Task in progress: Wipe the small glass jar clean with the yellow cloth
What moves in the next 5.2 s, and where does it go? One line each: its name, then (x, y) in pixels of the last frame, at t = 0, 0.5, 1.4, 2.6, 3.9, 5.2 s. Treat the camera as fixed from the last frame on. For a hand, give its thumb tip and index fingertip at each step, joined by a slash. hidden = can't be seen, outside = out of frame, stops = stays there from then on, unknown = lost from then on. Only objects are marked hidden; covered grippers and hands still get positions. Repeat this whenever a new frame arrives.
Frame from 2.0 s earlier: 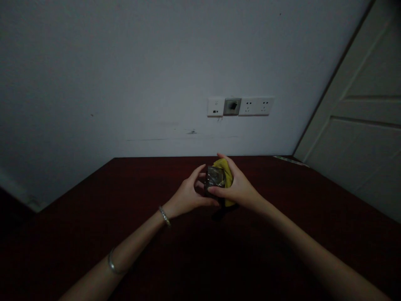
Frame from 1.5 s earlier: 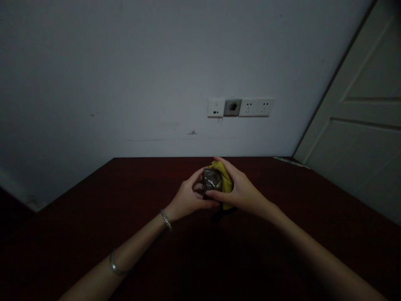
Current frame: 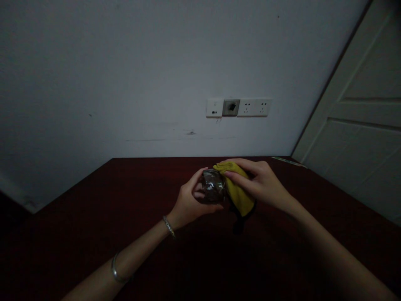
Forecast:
yellow cloth: (239, 190) (245, 191) (245, 191) (223, 185) (227, 179) (227, 176)
left hand: (223, 210)/(207, 170) (219, 207)/(205, 169) (219, 210)/(207, 173) (221, 211)/(209, 177) (224, 209)/(212, 176) (221, 194)/(211, 175)
right hand: (227, 174)/(219, 166) (230, 174)/(222, 168) (231, 178)/(221, 170) (223, 188)/(211, 184) (222, 178)/(211, 169) (225, 181)/(211, 168)

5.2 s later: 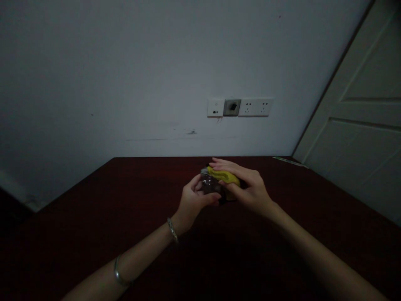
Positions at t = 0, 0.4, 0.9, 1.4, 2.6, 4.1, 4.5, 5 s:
small glass jar: (211, 182) (203, 174) (204, 176) (207, 178) (212, 187) (208, 177) (207, 184) (206, 182)
yellow cloth: (227, 177) (221, 180) (225, 182) (229, 187) (228, 180) (213, 204) (215, 189) (210, 197)
left hand: (221, 195)/(211, 175) (215, 186)/(208, 171) (216, 188)/(208, 172) (217, 189)/(210, 174) (224, 204)/(212, 174) (214, 190)/(205, 173) (220, 197)/(207, 174) (215, 195)/(205, 174)
right hand: (225, 182)/(211, 169) (223, 183)/(210, 172) (226, 183)/(211, 172) (224, 179)/(213, 169) (224, 180)/(213, 170) (215, 204)/(200, 199) (221, 187)/(209, 179) (210, 198)/(207, 199)

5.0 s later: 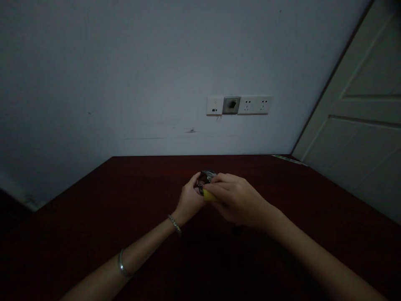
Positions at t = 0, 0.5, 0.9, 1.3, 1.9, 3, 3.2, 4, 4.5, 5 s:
small glass jar: (206, 181) (211, 180) (213, 183) (211, 182) (214, 185) (214, 189) (214, 189) (211, 187) (210, 184) (210, 189)
yellow cloth: (211, 196) (233, 189) (228, 187) (224, 184) (228, 196) (233, 190) (232, 190) (229, 182) (245, 195) (225, 180)
left hand: (215, 194)/(204, 173) (219, 193)/(209, 174) (220, 191)/(215, 183) (219, 189)/(215, 184) (218, 208)/(207, 169) (222, 212)/(210, 173) (222, 211)/(210, 173) (221, 209)/(209, 171) (219, 205)/(206, 170) (221, 210)/(209, 171)
right hand: (211, 197)/(207, 198) (223, 174)/(216, 165) (220, 202)/(210, 162) (211, 203)/(210, 157) (211, 195)/(219, 157) (221, 170)/(218, 165) (220, 173)/(215, 164) (219, 184)/(213, 172) (226, 182)/(222, 171) (217, 185)/(212, 177)

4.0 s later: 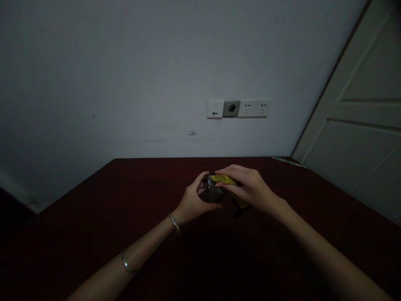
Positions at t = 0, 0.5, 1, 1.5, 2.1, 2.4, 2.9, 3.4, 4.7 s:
yellow cloth: (229, 184) (244, 196) (225, 182) (221, 195) (220, 187) (218, 194) (240, 192) (220, 193) (233, 195)
left hand: (222, 209)/(210, 173) (220, 206)/(207, 173) (222, 211)/(210, 173) (220, 207)/(208, 173) (222, 212)/(212, 174) (222, 211)/(212, 175) (223, 213)/(212, 174) (219, 205)/(208, 173) (219, 201)/(209, 175)
right hand: (220, 186)/(214, 175) (226, 184)/(222, 174) (218, 187)/(213, 179) (217, 198)/(211, 194) (218, 189)/(211, 182) (215, 196)/(210, 194) (225, 183)/(218, 173) (217, 198)/(209, 190) (222, 180)/(219, 171)

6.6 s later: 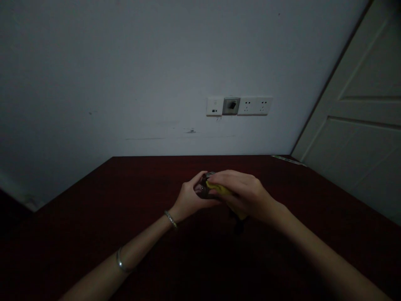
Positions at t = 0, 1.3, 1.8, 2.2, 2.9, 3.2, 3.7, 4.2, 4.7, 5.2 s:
small glass jar: (206, 185) (213, 186) (210, 182) (209, 181) (213, 181) (214, 183) (217, 190) (216, 189) (218, 190) (215, 184)
yellow cloth: (227, 196) (236, 183) (227, 178) (223, 179) (226, 181) (233, 188) (238, 190) (237, 185) (240, 191) (239, 187)
left hand: (219, 204)/(211, 174) (221, 202)/(213, 177) (215, 188)/(215, 178) (217, 183)/(215, 177) (219, 204)/(207, 165) (221, 204)/(208, 167) (224, 215)/(213, 168) (221, 208)/(211, 170) (226, 215)/(214, 171) (223, 208)/(210, 167)
right hand: (217, 193)/(208, 184) (228, 167)/(224, 160) (219, 199)/(214, 163) (209, 206)/(211, 161) (209, 193)/(215, 158) (222, 167)/(215, 159) (222, 172)/(214, 170) (222, 179)/(214, 176) (225, 171)/(218, 171) (227, 177)/(218, 172)

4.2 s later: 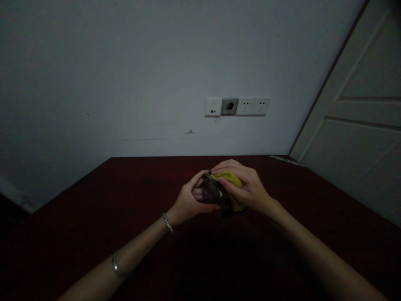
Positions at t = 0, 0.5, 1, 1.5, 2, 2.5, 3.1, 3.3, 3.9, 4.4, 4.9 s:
small glass jar: (214, 190) (216, 191) (213, 186) (214, 191) (215, 197) (209, 193) (206, 181) (207, 183) (211, 184) (212, 190) (204, 185)
yellow cloth: (234, 186) (237, 192) (236, 189) (236, 189) (236, 187) (223, 189) (227, 186) (230, 183) (233, 185) (239, 194) (221, 201)
left hand: (219, 209)/(209, 172) (223, 216)/(212, 172) (221, 209)/(208, 169) (222, 215)/(209, 169) (222, 220)/(209, 173) (221, 211)/(209, 171) (215, 198)/(203, 170) (217, 201)/(205, 170) (220, 205)/(208, 169) (223, 212)/(211, 171) (218, 203)/(208, 170)
right hand: (219, 181)/(211, 177) (223, 172)/(215, 173) (225, 178)/(215, 174) (222, 177)/(215, 173) (217, 181)/(210, 176) (215, 194)/(205, 182) (217, 191)/(206, 174) (220, 182)/(209, 169) (222, 179)/(212, 169) (220, 188)/(211, 177) (215, 203)/(204, 188)

